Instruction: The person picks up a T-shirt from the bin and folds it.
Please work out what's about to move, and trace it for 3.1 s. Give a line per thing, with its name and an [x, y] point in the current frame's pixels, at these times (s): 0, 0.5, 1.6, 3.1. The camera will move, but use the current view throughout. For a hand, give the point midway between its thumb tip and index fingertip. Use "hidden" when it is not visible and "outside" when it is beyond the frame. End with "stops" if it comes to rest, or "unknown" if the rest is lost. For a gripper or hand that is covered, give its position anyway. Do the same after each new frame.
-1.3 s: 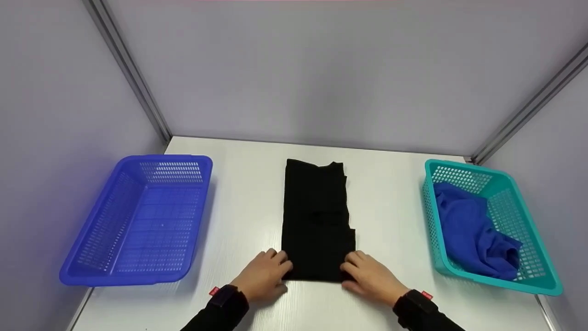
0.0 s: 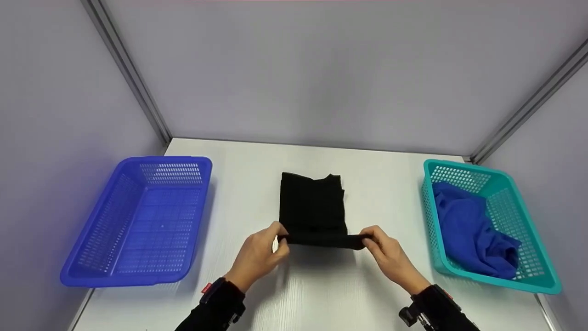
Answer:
black T-shirt: [315, 215] [320, 248] [316, 248] [315, 249]
left hand: [282, 241] [283, 243] [280, 217] [281, 258]
right hand: [360, 239] [358, 238] [342, 214] [349, 257]

